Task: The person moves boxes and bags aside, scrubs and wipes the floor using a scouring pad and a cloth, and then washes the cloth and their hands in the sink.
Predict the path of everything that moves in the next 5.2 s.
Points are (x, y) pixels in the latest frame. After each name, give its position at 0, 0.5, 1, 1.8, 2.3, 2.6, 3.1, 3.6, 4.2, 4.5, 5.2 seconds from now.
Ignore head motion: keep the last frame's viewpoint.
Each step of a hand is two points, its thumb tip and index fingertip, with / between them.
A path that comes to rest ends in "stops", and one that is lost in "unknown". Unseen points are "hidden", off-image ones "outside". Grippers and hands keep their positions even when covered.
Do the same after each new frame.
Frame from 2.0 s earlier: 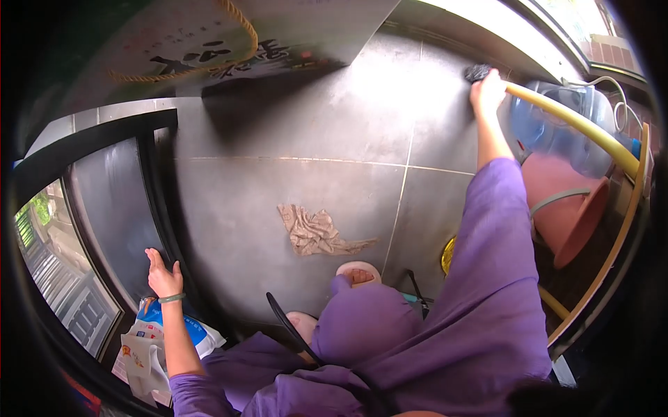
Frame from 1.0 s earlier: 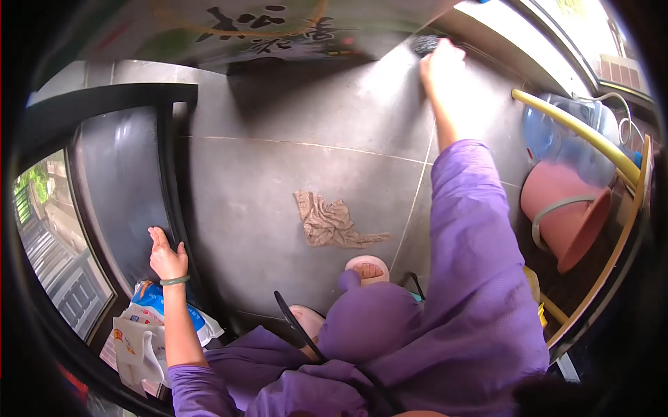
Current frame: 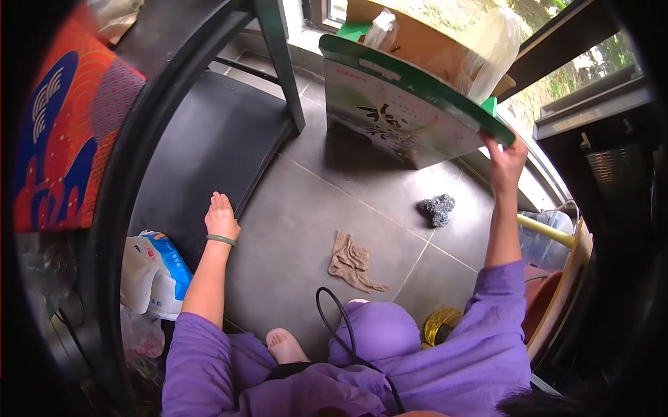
brown cleaning cloth: (352, 263) (352, 263) (352, 263) (352, 263) (352, 263) (352, 263) (368, 210) (304, 192) (394, 182) (402, 227) hidden
green cardboard gift box with a plastic bag inside: (407, 99) (375, 155) (363, 166) (265, 264) (239, 283) (227, 288) (245, 326) (241, 311) (230, 295) (232, 283) (231, 280)
left hand: (231, 221)/(222, 195) (231, 219)/(221, 194) (230, 221)/(220, 194) (215, 261)/(195, 237) (184, 323)/(163, 312) (177, 342)/(158, 335) (166, 349)/(150, 343) (130, 366)/(119, 354) (199, 352)/(175, 333) (190, 348)/(165, 324) (177, 344)/(174, 331)
right hand: (482, 133)/(489, 127) (355, 239)/(361, 247) (373, 263)/(375, 271) (329, 321)/(325, 317) (265, 326)/(281, 318) (276, 325)/(276, 310) (351, 228)/(354, 208) (287, 218)/(275, 201) (383, 200)/(385, 179) (397, 241)/(397, 224) (452, 205)/(459, 200)

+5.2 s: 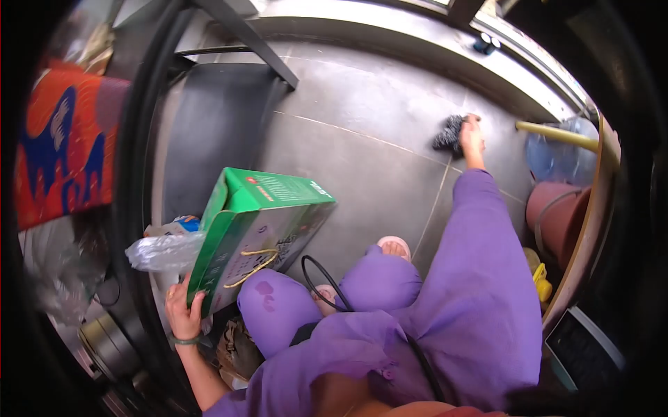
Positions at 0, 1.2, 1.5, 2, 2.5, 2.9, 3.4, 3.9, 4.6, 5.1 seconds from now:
steel wool scouring pad: (450, 136) (368, 181) stops
brown cleaning cloth: hidden (352, 68) (443, 80) (463, 97) (482, 110) (496, 120) (511, 133) (509, 132) (464, 165) (526, 179)
green cardboard gift box with a plastic bag inside: (256, 235) (238, 218) (243, 218) (244, 220) (230, 239) (232, 238) (227, 239) (233, 229) (241, 216) (242, 226)
left hand: (201, 296)/(197, 285) (218, 302)/(216, 303) (221, 298)/(213, 302) (227, 295)/(218, 300) (201, 322)/(199, 317) (202, 318)/(202, 314) (194, 321)/(194, 318) (203, 309)/(201, 306) (216, 298)/(214, 294) (209, 300)/(207, 296)
right hand: (464, 124)/(471, 118) (337, 85)/(339, 70) (434, 86)/(435, 74) (451, 102)/(458, 92) (521, 109)/(528, 116) (507, 110)/(514, 115) (501, 135)/(521, 133) (499, 133)/(515, 130) (448, 183)/(464, 169) (521, 165)/(528, 179)

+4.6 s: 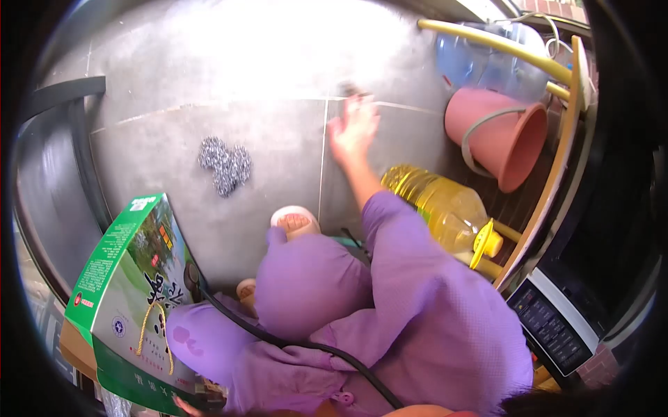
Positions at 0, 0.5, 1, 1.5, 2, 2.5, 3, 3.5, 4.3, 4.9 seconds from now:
brown cleaning cloth: (353, 96) (441, 87) (332, 88) (404, 113) (378, 151) (371, 203) hidden hidden (393, 170) (364, 165)
green cardboard gift box with a plastic bag inside: (130, 297) (139, 298) (137, 296) (140, 296) (140, 297) (140, 307) (129, 304) stops
large bottle of yellow cooking oil: (444, 208) (444, 208) (444, 208) (444, 208) (444, 208) (444, 208) (444, 206) (459, 168) (457, 173) (457, 173)
left hand: (177, 393)/(173, 389) (175, 397)/(171, 393) (176, 393)/(171, 390) (176, 395)/(171, 391) (173, 399)/(168, 397) (179, 406)/(178, 405) (175, 402)/(175, 402) (176, 402)/(172, 399) (172, 401)/(169, 398) (171, 397)/(167, 392)
right hand: (334, 122)/(353, 99) (431, 71)/(442, 85) (304, 117)/(326, 87) (390, 107)/(412, 106) (353, 168)/(378, 150) (357, 215)/(371, 204) (400, 198)/(396, 195) (408, 175)/(418, 168) (366, 162)/(391, 167) (310, 89)/(333, 76)

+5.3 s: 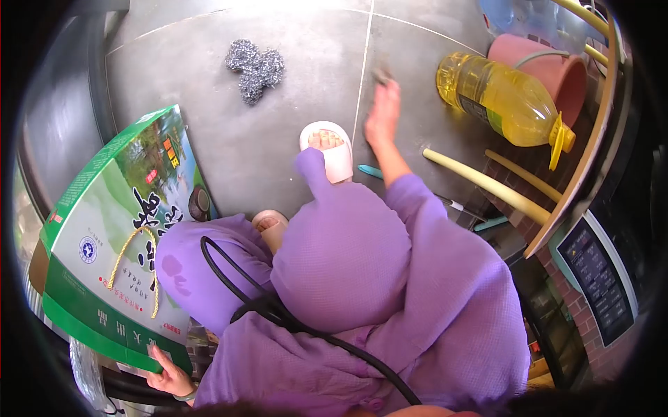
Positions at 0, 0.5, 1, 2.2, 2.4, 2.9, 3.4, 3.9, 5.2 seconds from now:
steel wool scouring pad: (255, 69) (255, 69) (255, 69) (255, 69) (255, 69) (253, 119) (212, 122) (213, 100) (217, 91)
brown cleaning cloth: (382, 79) (417, 152) hidden outside outside outside outside outside outside
left hand: (155, 350)/(152, 346) (156, 348)/(153, 345) (156, 355)/(153, 353) (160, 355)/(147, 355) (142, 361)/(107, 384) (281, 131)/(296, 102) (230, 132)/(232, 122) (190, 93)/(190, 83) (187, 94)/(187, 84)
right hand: (382, 97)/(387, 83) (393, 150)/(416, 148) (440, 103)/(452, 113) outside outside (251, 1)/outside outside outside outside

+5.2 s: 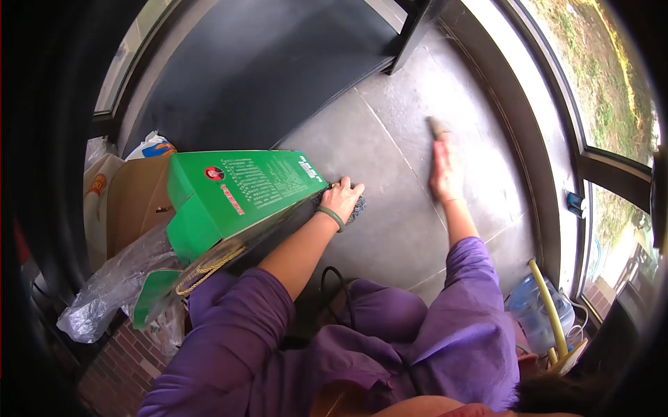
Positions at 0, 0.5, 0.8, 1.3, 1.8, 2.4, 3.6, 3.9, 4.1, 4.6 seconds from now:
steel wool scouring pad: (355, 205) (354, 205) (354, 206) (354, 204) (353, 202) (348, 202) (344, 198) (340, 202) (346, 238) (249, 391)
brown cleaning cloth: (436, 129) (428, 65) (328, 109) (457, 86) (336, 129) (508, 181) (403, 238) (448, 287) (441, 325) outside
left hand: (348, 196)/(355, 191) (348, 196)/(355, 191) (349, 196)/(356, 189) (349, 197)/(355, 193) (350, 196)/(356, 191) (350, 197)/(355, 192) (340, 203)/(351, 191) (335, 218)/(343, 204) (343, 268)/(340, 250) outside
right hand: (439, 153)/(439, 137) (416, 87)/(422, 71) (332, 126)/(329, 107) (445, 101)/(451, 87) (353, 157)/(348, 138) (491, 179)/(502, 175) (404, 259)/(407, 251) (457, 293)/(462, 280) (452, 334)/(460, 316) outside

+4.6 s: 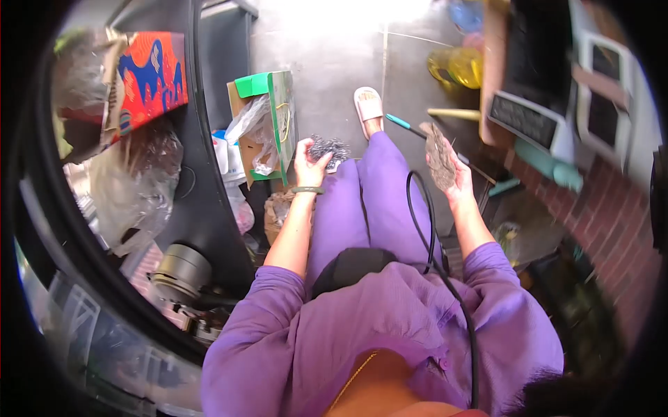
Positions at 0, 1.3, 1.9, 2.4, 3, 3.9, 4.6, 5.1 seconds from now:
steel wool scouring pad: (328, 152) (504, 199) (551, 249) (576, 237) (611, 212) (628, 206) (625, 176) (625, 176)
brown cleaning cloth: (440, 158) (533, 308) (548, 309) (566, 300) (565, 300) (622, 255) (639, 208) (632, 188)
left hand: (331, 155)/(314, 141) (541, 266)/(550, 258) (571, 284)/(578, 278) (589, 274)/(594, 271) (615, 252)/(616, 248) (630, 252)/(632, 248) (640, 209)/(639, 206) (633, 187)/(633, 185)
right hand: (453, 152)/(441, 137) (534, 311)/(539, 307) (548, 314)/(552, 309) (566, 304)/(568, 300) (564, 304)/(565, 301) (624, 256)/(626, 253) (642, 207)/(642, 206) (648, 181)/(650, 177)

